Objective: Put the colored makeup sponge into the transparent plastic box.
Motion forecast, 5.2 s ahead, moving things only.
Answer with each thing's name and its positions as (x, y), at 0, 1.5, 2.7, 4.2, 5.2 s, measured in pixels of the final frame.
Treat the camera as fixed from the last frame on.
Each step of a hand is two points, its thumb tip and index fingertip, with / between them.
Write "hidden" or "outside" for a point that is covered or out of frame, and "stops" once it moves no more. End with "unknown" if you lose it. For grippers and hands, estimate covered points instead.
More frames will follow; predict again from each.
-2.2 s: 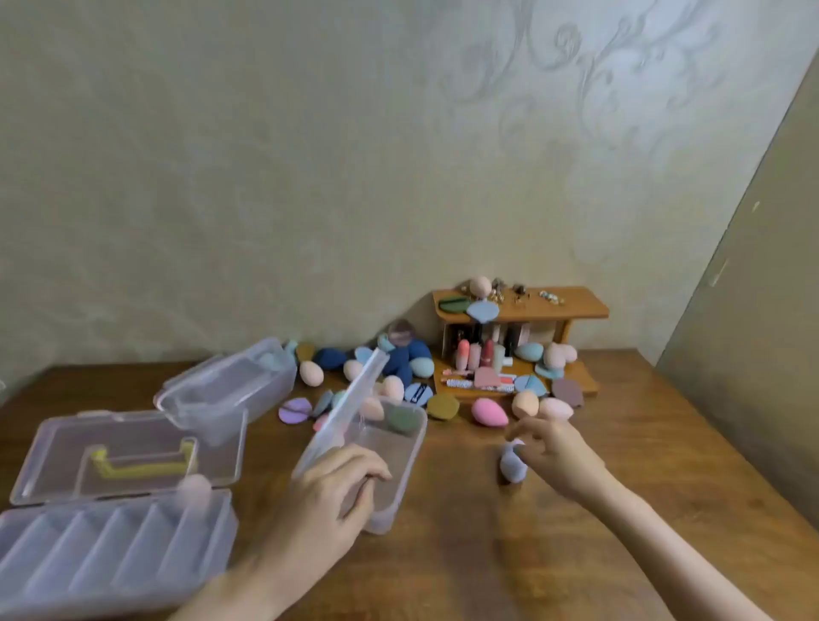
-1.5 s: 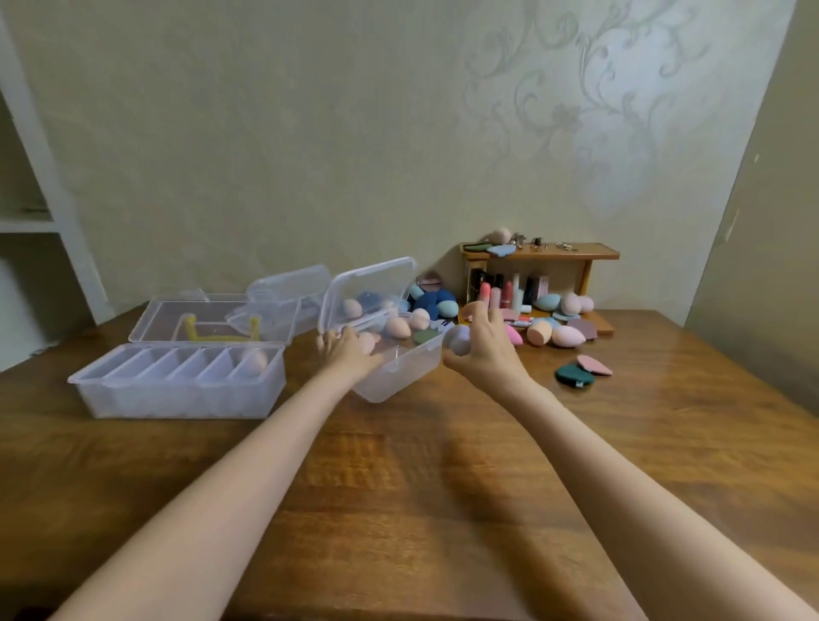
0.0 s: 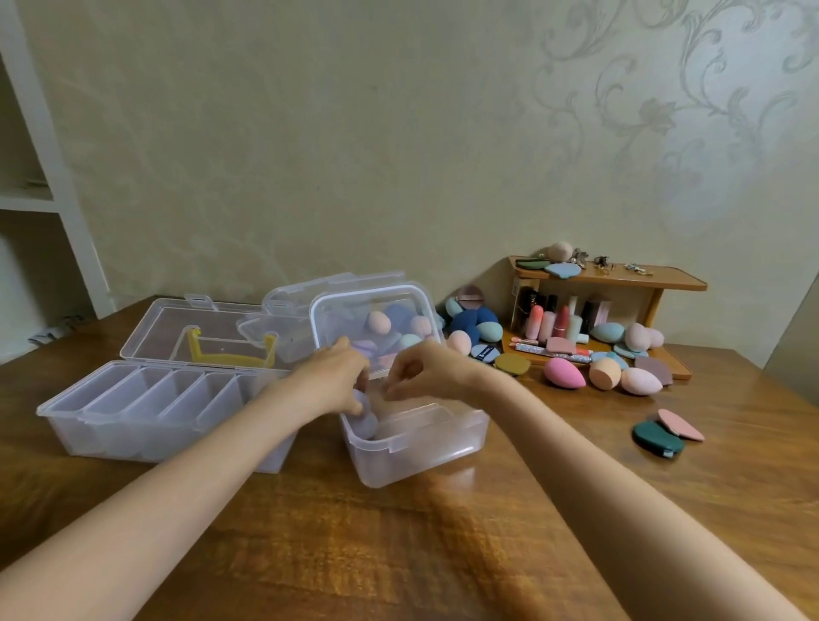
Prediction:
clear plastic box with hinged clip lid: (416, 429) (421, 406) (417, 406) (486, 473) (492, 483)
lavender makeup sponge: (362, 416) (364, 408) (364, 407) (424, 461) (433, 467)
small dark blue makeup sponge: (468, 334) hidden (388, 405) (445, 449) (458, 453)
dark blue angled makeup sponge: (465, 321) (465, 321) hidden (664, 423) (506, 433)
left hand: (368, 405)/(364, 384) (369, 395)/(365, 377) (376, 392)/(401, 371) (439, 446)/(465, 427) (451, 446)/(480, 414)
right hand: (389, 393)/(391, 392) (456, 334)/(462, 332) (440, 314)/(439, 318) (655, 433)/(670, 407) (483, 420)/(506, 421)

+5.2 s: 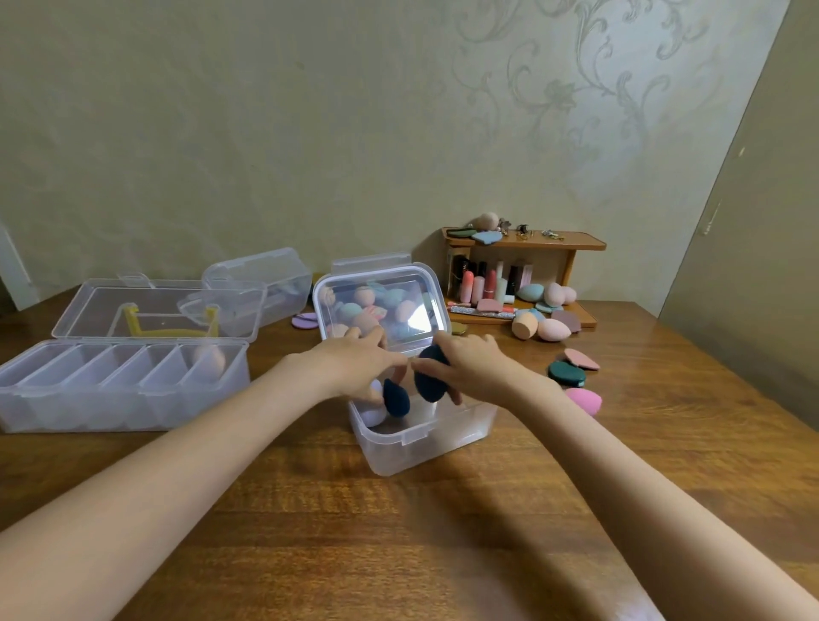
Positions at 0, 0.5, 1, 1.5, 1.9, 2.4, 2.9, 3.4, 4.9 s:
clear plastic box with hinged clip lid: (422, 416) (428, 413) (418, 411) (376, 406) (360, 398) (355, 389) (356, 386) (354, 386) (341, 388)
lavender makeup sponge: (371, 408) (373, 411) (366, 408) (326, 405) (310, 393) (301, 389) (304, 392) (302, 381) hidden
small dark blue makeup sponge: (395, 398) (396, 398) (391, 400) (344, 385) (328, 368) (308, 368) stops
dark blue angled makeup sponge: (431, 373) (419, 388) (416, 390) (366, 371) (349, 356) (334, 342) (322, 332) (323, 353) (323, 353)
bright pink makeup sponge: (582, 401) (561, 392) (539, 382) (396, 361) (384, 367) (365, 351) stops
mint green makeup sponge: hidden hidden hidden hidden (388, 290) (373, 295) (358, 301) (341, 308) (306, 398)
left hand: (385, 388)/(411, 361) (384, 379)/(431, 349) (364, 379)/(423, 354) (326, 374)/(368, 340) (315, 367)/(360, 328) (306, 366)/(355, 330) (310, 368)/(355, 332) (312, 371)/(348, 332) (305, 391)/(331, 338)
right hand: (411, 362)/(432, 364) (455, 345)/(465, 332) (533, 385)/(528, 366) (388, 365)/(393, 362) (375, 363)/(371, 353) (386, 289)/(386, 297) (387, 296)/(386, 292) (352, 307)/(329, 301) (322, 385)/(306, 369)

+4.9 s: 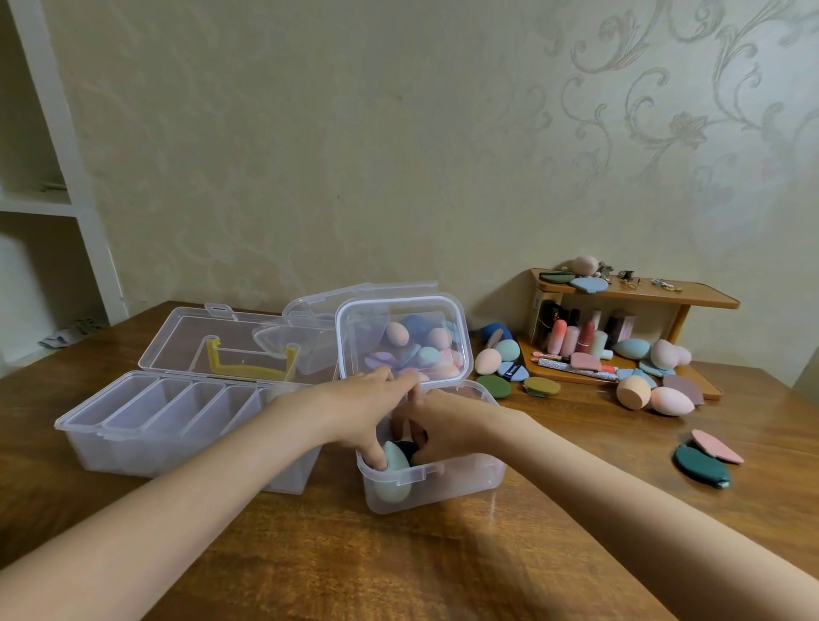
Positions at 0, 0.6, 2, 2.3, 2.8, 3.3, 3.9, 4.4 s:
clear plastic box with hinged clip lid: (430, 461) (438, 451) (438, 442) (437, 446) (427, 455) (428, 450) (426, 450) (420, 454)
lavender makeup sponge: hidden hidden (396, 421) (393, 423) (387, 426) (381, 429) stops
mint green makeup sponge: (392, 471) (405, 463) (386, 439) (384, 439) (374, 452) (369, 457) (370, 459) (363, 460)
pale pink makeup sponge: (488, 361) (488, 361) (469, 309) (418, 402) (414, 425) (408, 425) (405, 425) (402, 426)
pale peach makeup sponge: hidden hidden hidden hidden hidden hidden (471, 304) (469, 336)
left hand: (390, 461)/(420, 398) (403, 447)/(410, 423) (381, 416)/(389, 406) (373, 421)/(383, 407) (391, 436)/(406, 399) (389, 441)/(420, 406) (387, 442)/(408, 407) (377, 447)/(407, 410)
right hand: (405, 451)/(386, 428) (409, 423)/(395, 409) (460, 323)/(463, 319) (415, 393)/(420, 395) (406, 405)/(409, 389) (468, 327)/(463, 337) (467, 304)/(480, 293) (453, 388)/(455, 380)

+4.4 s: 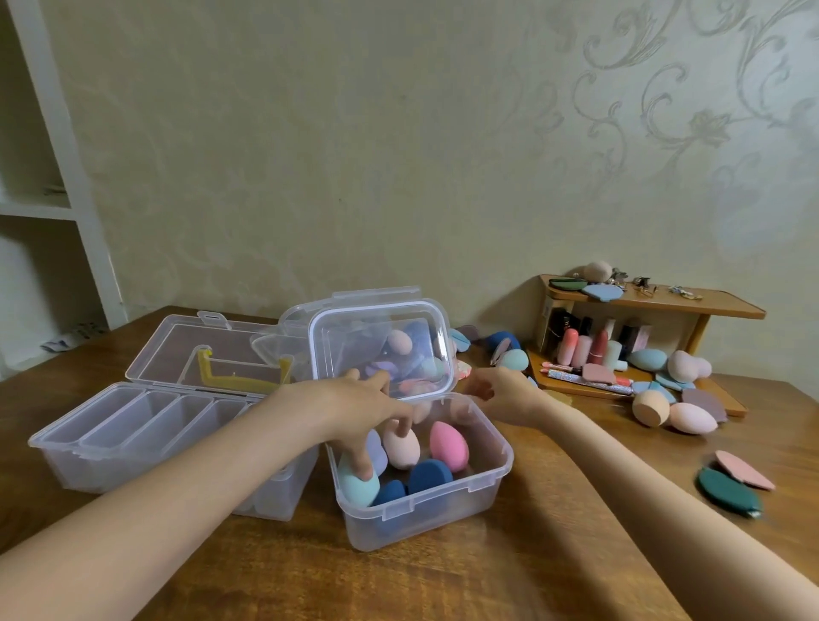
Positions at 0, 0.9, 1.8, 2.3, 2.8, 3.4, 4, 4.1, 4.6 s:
pale peach makeup sponge: (483, 362) (487, 431) stops
small mint green makeup sponge: (431, 368) hidden (424, 428) (431, 438) (430, 441) (426, 437) stops
mint green teardrop makeup sponge: (513, 361) (513, 361) (513, 361) (513, 361) (513, 361) hidden hidden hidden (461, 446)
left hand: (374, 468)/(407, 427) (374, 471)/(409, 424) (373, 473)/(405, 415) (366, 470)/(418, 412) (370, 465)/(418, 416) (369, 466)/(437, 418) (375, 462)/(446, 417) (376, 463)/(446, 417) (371, 468)/(437, 411)
right hand: (456, 402)/(460, 393) (448, 345)/(452, 323) (419, 423)/(413, 416) (447, 447)/(428, 419) (443, 432)/(413, 394) (488, 346)/(477, 345) (519, 357)/(511, 340) (527, 343)/(523, 320) (460, 453)/(436, 438)

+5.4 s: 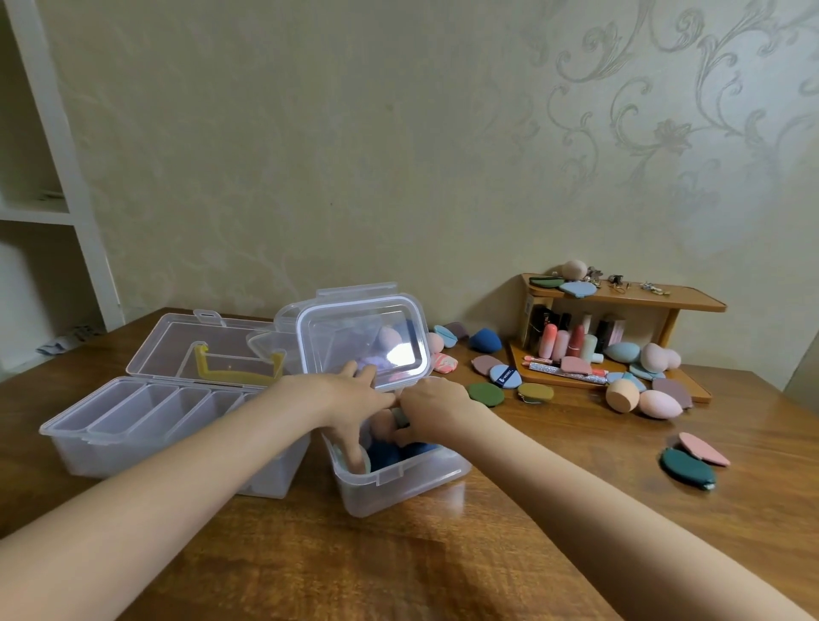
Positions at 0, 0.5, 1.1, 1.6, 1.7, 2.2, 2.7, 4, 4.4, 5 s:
clear plastic box with hinged clip lid: (401, 461) (404, 457) (405, 457) (404, 457) (404, 454) (404, 454) (425, 451) (415, 442) (409, 444) (425, 449)
dark blue angled makeup sponge: (416, 451) (408, 429) (412, 432) (411, 431) (409, 431) (409, 432) (439, 432) (432, 424) (425, 423) (434, 425)
mint green makeup sponge: (354, 462) (358, 444) stops
mint green teardrop makeup sponge: (438, 430) (434, 431) (438, 426) (436, 428) (436, 428) (434, 426) (471, 428) stops
pale green teardrop makeup sponge: (623, 352) (623, 352) (623, 352) (623, 352) (623, 352) (623, 352) hidden (485, 393) (483, 405) (480, 421)
left hand: (371, 465)/(395, 401) (419, 433)/(409, 389) (424, 430)/(405, 414) (420, 437)/(451, 409) (420, 434)/(449, 411) (418, 432)/(444, 411) (455, 432)/(487, 418) (447, 430)/(474, 410) (439, 432)/(452, 408) (455, 435)/(473, 405)
right hand: (389, 432)/(402, 410) (418, 410)/(419, 410) (441, 421)/(427, 397) (439, 417)/(425, 394) (449, 392)/(439, 382) (468, 370)/(453, 372) (600, 365)/(594, 353) (475, 396)/(473, 387) (443, 402)/(446, 381) (477, 425)/(456, 402)

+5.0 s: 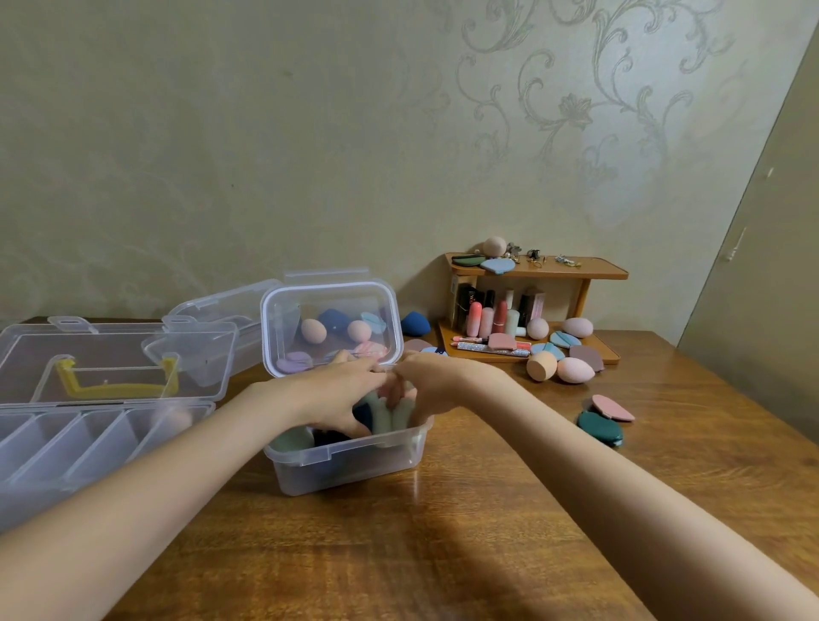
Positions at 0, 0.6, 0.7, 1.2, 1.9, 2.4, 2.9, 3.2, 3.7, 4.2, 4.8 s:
clear plastic box with hinged clip lid: (348, 446) (343, 445) (338, 450) (320, 456) (327, 454) (331, 450) (325, 440) (318, 445) (324, 441) stops
dark blue angled makeup sponge: (361, 417) (352, 419) (346, 427) (321, 437) (326, 440) (326, 440) (326, 440) (326, 440) (326, 440) (326, 440) hidden
pale green teardrop makeup sponge: (404, 410) (381, 412) stops
blue angled makeup sponge: (415, 324) (415, 324) (415, 324) (410, 320) (319, 395) (299, 431) (278, 440) (270, 452) (261, 456) (269, 461) (260, 456)
blue teardrop makeup sponge: (333, 321) (333, 321) (333, 321) hidden hidden hidden hidden hidden hidden (358, 277) (318, 421)
left hand: (378, 428)/(398, 393) (371, 435)/(391, 408) (364, 440)/(383, 413) (344, 440)/(366, 409) (320, 436)/(344, 390) (302, 454)/(312, 417) (267, 416)/(275, 421) (284, 427)/(276, 426) (279, 446)/(266, 430) (285, 447)/(281, 430) (271, 453)/(279, 443)
right hand: (401, 414)/(380, 392) (448, 346)/(442, 348) (458, 352)/(447, 353) (407, 333)/(401, 325) (322, 394)/(294, 402) (297, 411)/(292, 421) (266, 451)/(271, 430) (288, 441)/(286, 445) (359, 307)/(351, 310) (350, 281)/(352, 267) (306, 429)/(291, 432)

